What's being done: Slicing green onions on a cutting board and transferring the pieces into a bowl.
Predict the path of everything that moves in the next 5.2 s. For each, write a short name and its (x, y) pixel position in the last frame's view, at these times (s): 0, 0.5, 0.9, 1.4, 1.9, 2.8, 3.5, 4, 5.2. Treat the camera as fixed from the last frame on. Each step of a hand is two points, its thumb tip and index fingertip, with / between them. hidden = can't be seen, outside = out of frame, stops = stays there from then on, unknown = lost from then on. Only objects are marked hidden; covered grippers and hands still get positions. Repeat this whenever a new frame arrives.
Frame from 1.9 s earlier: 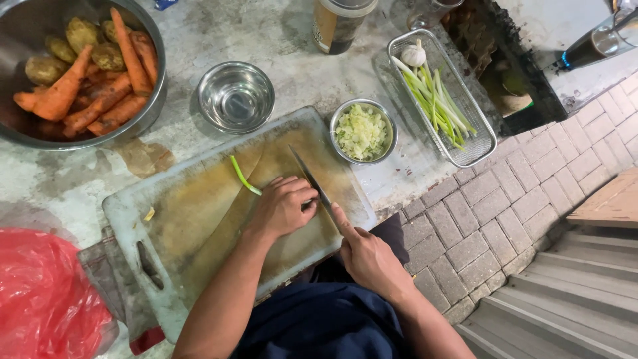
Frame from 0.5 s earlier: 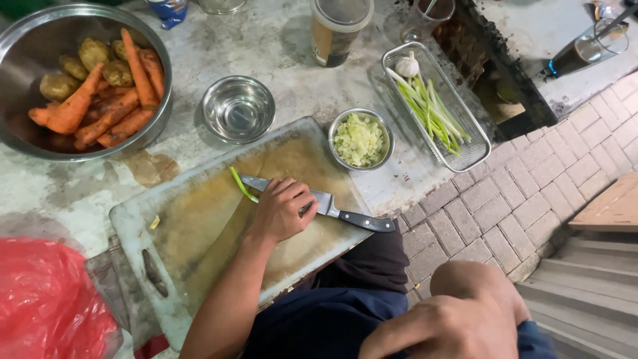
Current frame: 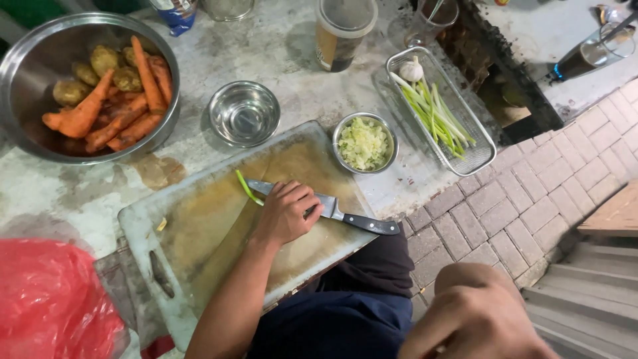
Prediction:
black-handled kitchen knife: (328, 207) (328, 207) (327, 208) (328, 209) (352, 207) (351, 246) (352, 247) (346, 242) (350, 247)
left hand: (317, 204)/(312, 210) (317, 201)/(312, 209) (320, 205)/(313, 208) (312, 198)/(318, 198) (306, 198)/(309, 195) (314, 211)/(309, 220) stops

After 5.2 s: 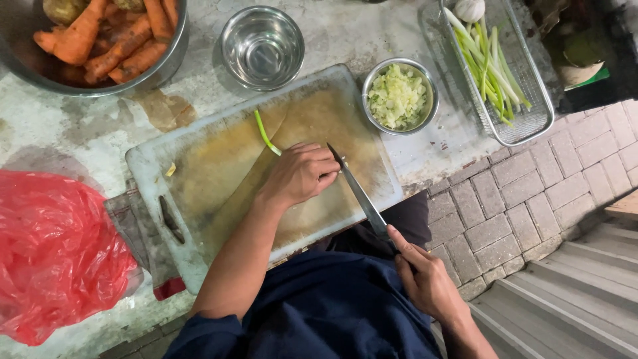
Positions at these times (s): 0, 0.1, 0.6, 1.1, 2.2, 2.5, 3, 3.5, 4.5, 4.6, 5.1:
right hand: (399, 258)/(390, 225) (395, 253)/(386, 220) (396, 259)/(387, 225) (398, 261)/(389, 227) (398, 256)/(391, 224) (399, 254)/(392, 222) (394, 254)/(387, 221) (388, 252)/(379, 218) (401, 261)/(394, 230) (401, 261)/(394, 230) (405, 269)/(397, 235)

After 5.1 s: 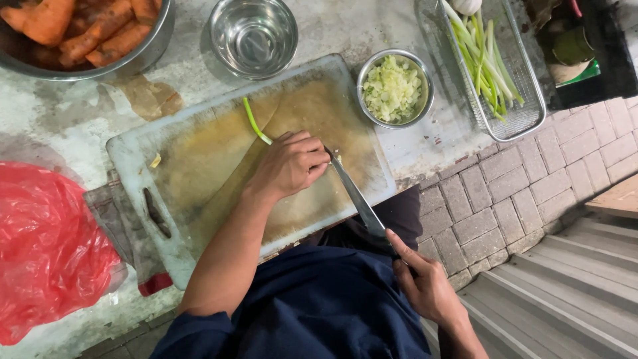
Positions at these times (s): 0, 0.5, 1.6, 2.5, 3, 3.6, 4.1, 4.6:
black-handled kitchen knife: (367, 214) (361, 205) (359, 201) (353, 194) (364, 208) (365, 212) (355, 201) (362, 206)
right hand: (398, 264)/(391, 230) (389, 251)/(380, 217) (388, 249)/(378, 214) (382, 241)/(371, 206) (393, 253)/(385, 221) (396, 258)/(386, 225) (385, 245)/(375, 212) (393, 250)/(381, 218)

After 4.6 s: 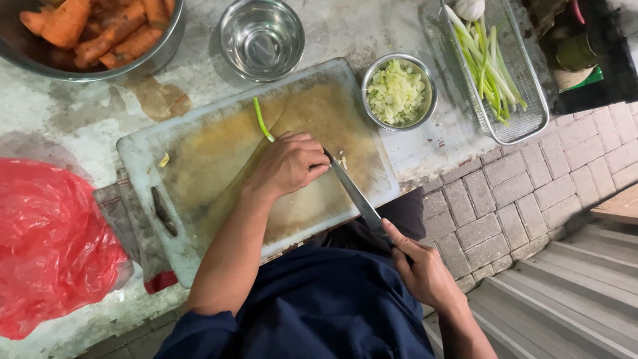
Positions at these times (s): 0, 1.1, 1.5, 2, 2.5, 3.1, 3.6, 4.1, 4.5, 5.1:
black-handled kitchen knife: (366, 207) (390, 208) (437, 170) (454, 156) (477, 195) (393, 226) (373, 220) (371, 220) (381, 208) (443, 169)
single green onion stalk: (272, 140) (273, 140) (292, 151) stops
left hand: (326, 164)/(321, 169) (333, 164)/(324, 164) (421, 191)/(439, 154) (425, 147)/(431, 111) (395, 103)/(402, 78) (343, 161)/(344, 141) (339, 167)/(342, 146) (338, 161)/(335, 165) (349, 145)/(342, 155) (411, 98)/(402, 102)
right hand: (397, 251)/(385, 219) (412, 251)/(406, 226) (448, 216)/(440, 196) (463, 202)/(460, 186) (482, 244)/(487, 222) (421, 258)/(411, 235) (399, 251)/(389, 225) (396, 249)/(385, 223) (407, 242)/(399, 212) (456, 211)/(456, 182)

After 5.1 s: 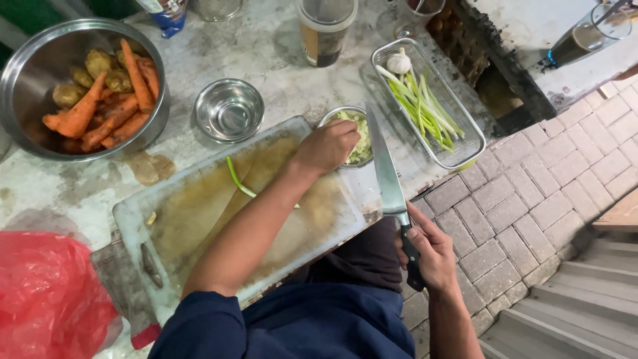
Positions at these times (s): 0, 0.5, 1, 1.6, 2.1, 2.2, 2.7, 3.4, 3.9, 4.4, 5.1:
black-handled kitchen knife: (392, 194) (386, 197) (363, 223) (332, 245) (339, 250) (335, 248) (327, 236) (343, 246) (341, 249) (340, 250) (328, 240)
single green onion stalk: (250, 193) (250, 193) (233, 185) (242, 189) stops
left hand: (358, 139)/(353, 144) (344, 141)/(344, 140) (295, 187)/(287, 193) (286, 202)/(284, 212) stops
right hand: (411, 231)/(406, 205) (406, 238)/(404, 210) (377, 264)/(381, 232) (357, 283)/(350, 254) (367, 293)/(358, 263) (366, 292)/(357, 262) (357, 276)/(344, 245) (373, 288)/(363, 256) (373, 292)/(363, 260) (372, 292)/(362, 261) (356, 277)/(345, 245)

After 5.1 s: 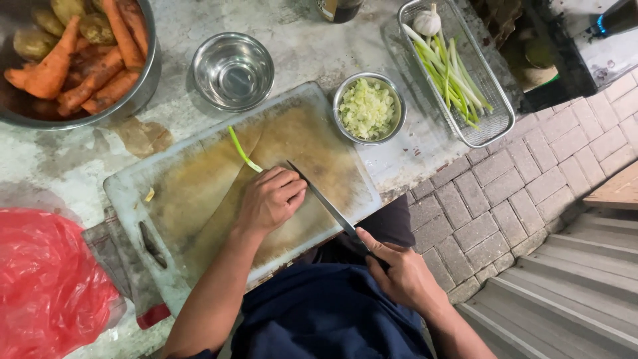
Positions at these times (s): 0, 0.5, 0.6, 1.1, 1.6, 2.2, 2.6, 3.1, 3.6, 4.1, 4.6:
black-handled kitchen knife: (343, 221) (356, 236) (358, 236) (357, 236) (352, 231) (358, 235) (355, 238) (345, 229) (357, 231) stops
right hand: (372, 261)/(361, 228) (391, 278)/(378, 245) (392, 279)/(381, 247) (391, 280)/(380, 248) (384, 273)/(372, 240) (393, 280)/(383, 246) (389, 281)/(379, 249) (375, 268)/(364, 235) (387, 274)/(378, 243) stops

